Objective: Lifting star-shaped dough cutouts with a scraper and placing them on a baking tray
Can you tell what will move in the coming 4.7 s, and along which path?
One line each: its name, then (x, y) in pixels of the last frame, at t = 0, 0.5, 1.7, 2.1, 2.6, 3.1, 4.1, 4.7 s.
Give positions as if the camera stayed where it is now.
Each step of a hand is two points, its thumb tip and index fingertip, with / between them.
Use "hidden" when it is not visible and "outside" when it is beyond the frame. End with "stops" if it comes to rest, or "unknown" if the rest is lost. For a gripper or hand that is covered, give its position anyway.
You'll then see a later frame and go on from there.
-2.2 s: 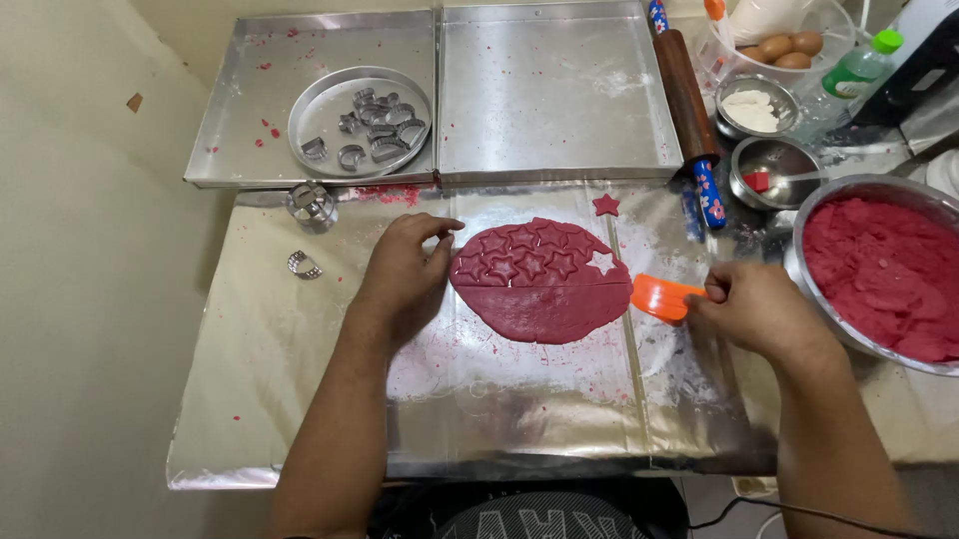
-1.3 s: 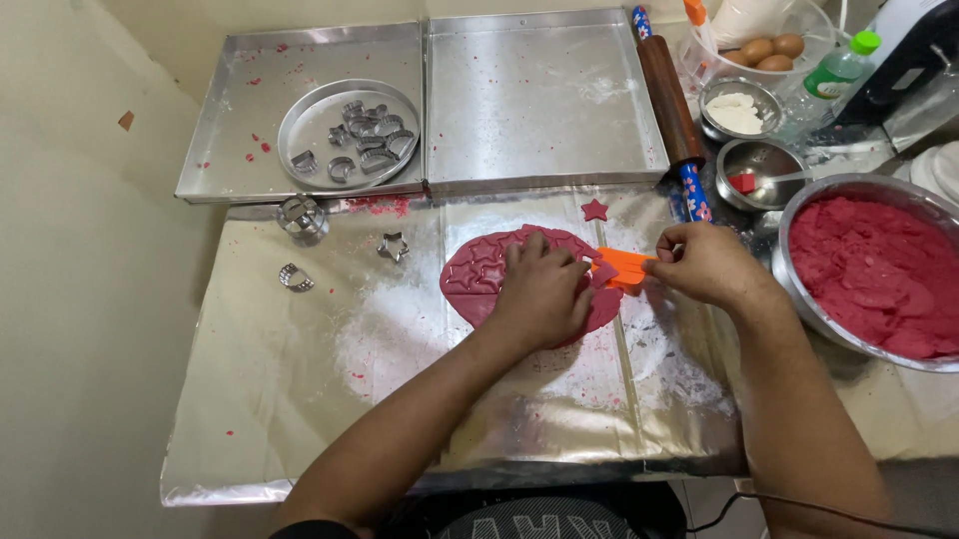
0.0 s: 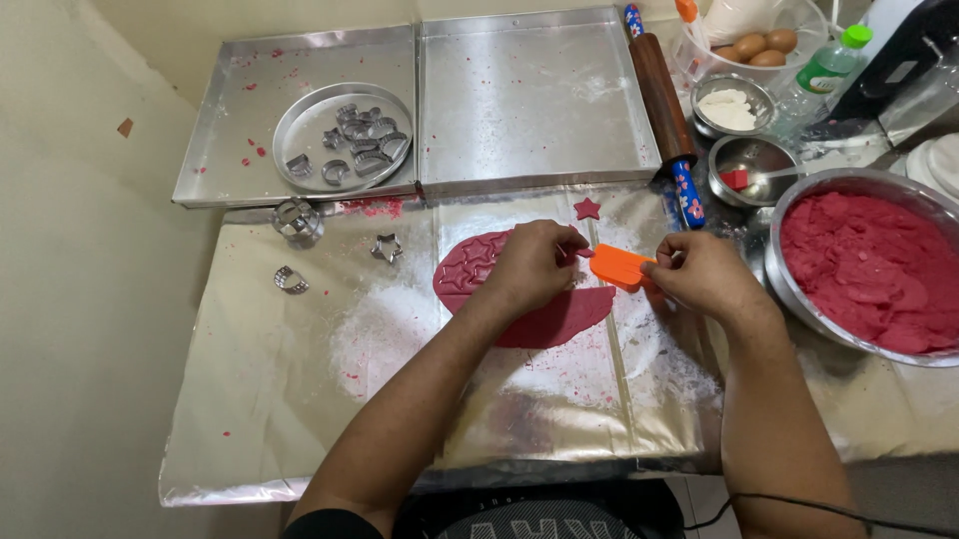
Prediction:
orange silicone spatula: (625, 266) (631, 265) (564, 214) (557, 188) (603, 153) (596, 175) (564, 230) (547, 251)
large red dough scrap: (578, 252) (571, 242) (539, 235) (534, 226) (517, 221) (518, 222) (500, 224) (501, 226)
left hand: (569, 268)/(584, 247) (558, 250)/(569, 221) (533, 228)/(536, 197) (534, 231)/(533, 198) (520, 235)/(525, 196) (528, 233)/(522, 193) (511, 237)/(509, 225) (514, 239)/(511, 226)
right hand: (653, 277)/(660, 277) (660, 274)/(667, 275) (558, 251)/(562, 195) (549, 224)/(551, 170) (591, 190)/(596, 157) (558, 207)/(568, 176) (582, 266)/(569, 230) (568, 270)/(552, 228)

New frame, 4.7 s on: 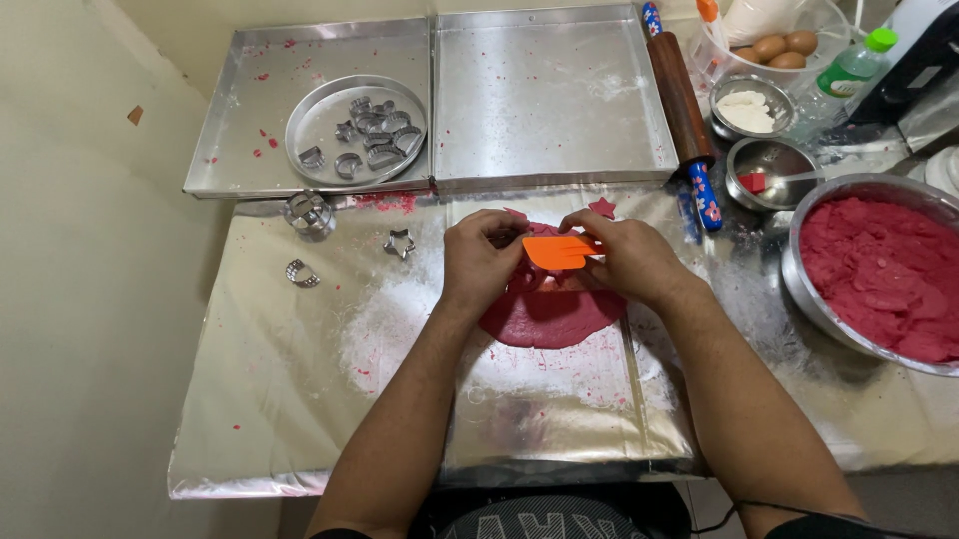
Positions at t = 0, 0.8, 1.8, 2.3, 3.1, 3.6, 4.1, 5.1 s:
orange silicone spatula: (563, 250) (626, 190) (623, 191) (622, 200) (617, 198) (615, 198) (595, 206) (623, 193)
large red dough scrap: (518, 223) (513, 224) (357, 258) (361, 269) stops
small red dough scrap: hidden hidden hidden hidden hidden (425, 243) (374, 258) hidden
left hand: (530, 237)/(528, 223) (525, 243)/(526, 229) (355, 259)/(346, 245) (486, 271)/(472, 255) (517, 253)/(504, 252) (430, 244)/(420, 228) (346, 260)/(330, 236) (552, 257)/(546, 250)
right hand: (584, 270)/(569, 227) (579, 215)/(593, 194) (594, 216)/(601, 196) (596, 217)/(601, 198) (599, 219)/(600, 198) (595, 219)/(600, 199) (585, 230)/(597, 190) (616, 222)/(635, 185)

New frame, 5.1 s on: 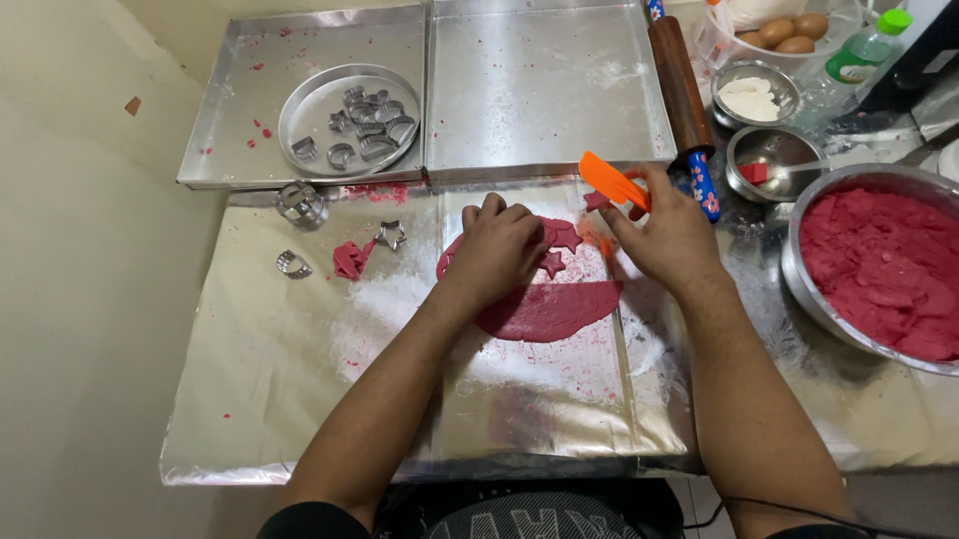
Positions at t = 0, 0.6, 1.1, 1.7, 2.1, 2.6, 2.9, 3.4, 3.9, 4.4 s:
orange silicone spatula: (616, 183) (606, 191) (605, 197) (603, 213) (595, 214) (591, 213) (591, 214) (593, 209) (597, 207) (577, 210)
left hand: (543, 248)/(537, 241) (382, 221)/(376, 212) (353, 242)/(350, 238) (540, 216)/(542, 208) (555, 222)/(555, 216) (559, 222)/(556, 214) (557, 217)/(556, 206) (561, 212)/(553, 213) (555, 206)/(548, 210) (551, 195)/(546, 201)
right hand: (607, 213)/(628, 175) (607, 195)/(618, 185) (608, 207)/(621, 187) (615, 220)/(616, 200) (604, 220)/(608, 202) (599, 223)/(606, 209) (599, 225)/(607, 208) (597, 225)/(608, 204) (607, 221)/(615, 200) (583, 230)/(592, 204)

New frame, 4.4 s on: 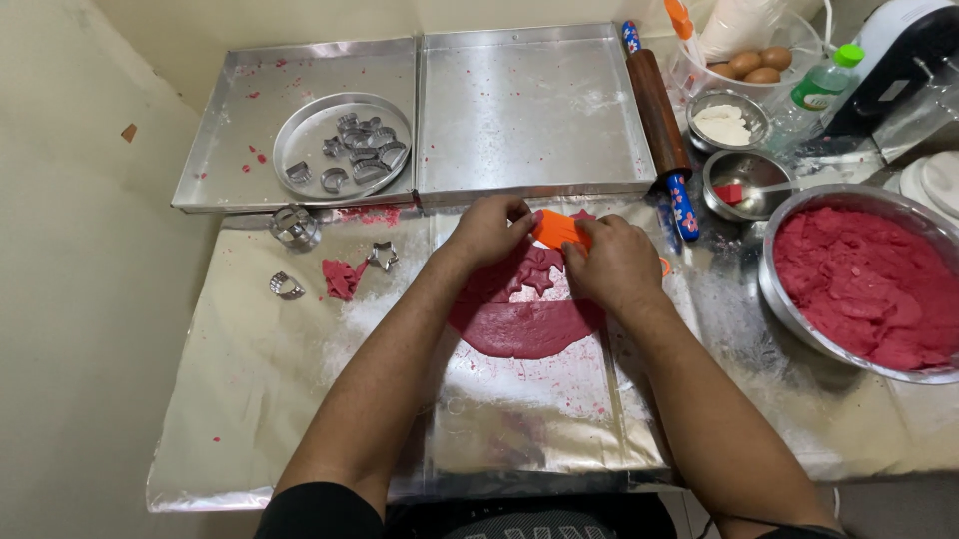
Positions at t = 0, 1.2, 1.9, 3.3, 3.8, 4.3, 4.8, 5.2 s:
orange silicone spatula: (563, 231) (564, 231) (564, 221) (543, 224) (539, 220) (548, 223) (530, 227) (517, 226)
left hand: (538, 217)/(533, 223) (527, 211)/(528, 206) (326, 275)/(320, 269) (514, 236)/(504, 238) (509, 235)/(500, 240) (332, 261)/(326, 267) (433, 247)/(428, 242) (485, 243)/(481, 239)
right hand: (569, 250)/(578, 225) (574, 248)/(581, 225) (579, 232)/(573, 223) (562, 234)/(561, 227) (565, 231)/(562, 221) (564, 231)/(564, 222) (549, 235)/(548, 229) (538, 241)/(535, 233)

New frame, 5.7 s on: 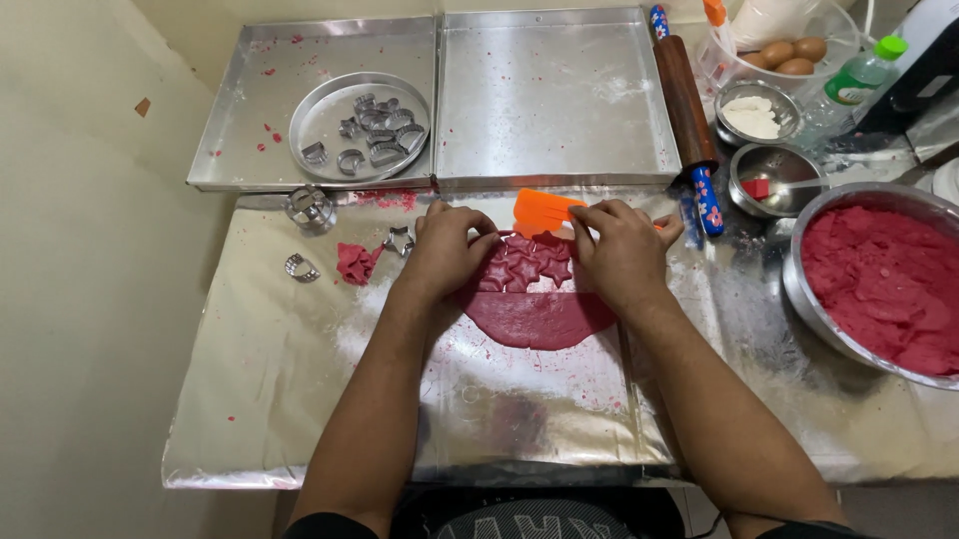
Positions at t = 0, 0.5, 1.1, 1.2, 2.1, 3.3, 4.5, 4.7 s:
thin red dough strip: hidden hidden hidden hidden (460, 256) (471, 253) (375, 250) (350, 241)
left hand: (496, 240)/(494, 237) (487, 241)/(492, 233) (466, 243)/(480, 233) (464, 240)/(476, 233) (350, 270)/(353, 257) (472, 256)/(471, 252) (373, 243)/(380, 225) (347, 241)/(348, 226)
right hand: (572, 221)/(573, 215) (565, 235)/(564, 225) (571, 230)/(571, 221) (573, 227)/(574, 219) (580, 224)/(583, 215) (589, 223)/(588, 213) (593, 217)/(594, 206) (595, 217)/(595, 205)

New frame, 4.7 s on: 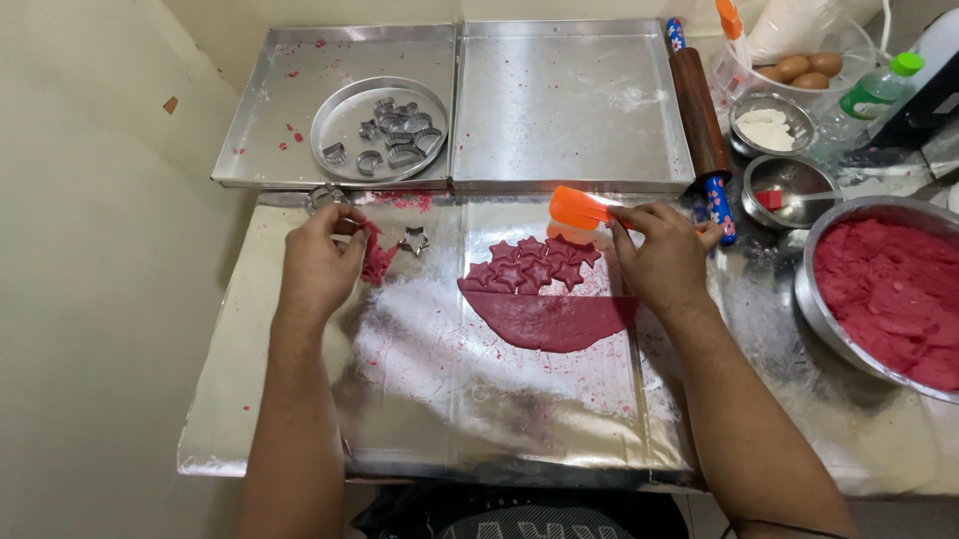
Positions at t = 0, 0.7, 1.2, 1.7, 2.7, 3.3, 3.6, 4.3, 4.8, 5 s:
orange silicone spatula: (584, 210) (584, 209) (590, 205) (591, 204) (589, 205) (591, 204) (591, 203) (594, 204) (657, 224) (656, 247)
left hand: (366, 238)/(368, 223) (373, 266)/(377, 255) (458, 287)/(457, 277) (473, 288)/(465, 284) (487, 280)/(503, 268) (503, 292)/(512, 254) (459, 255)/(471, 236) (381, 248)/(374, 230) (534, 247)/(537, 228) (564, 250)/(564, 236)
right hand: (610, 222)/(611, 210) (610, 224)/(608, 209) (614, 221)/(613, 209) (615, 220)/(615, 208) (612, 220)/(613, 210) (613, 218)/(615, 210) (616, 219)/(617, 210) (617, 219)/(617, 209) (677, 225)/(684, 224) (681, 248)/(684, 243)

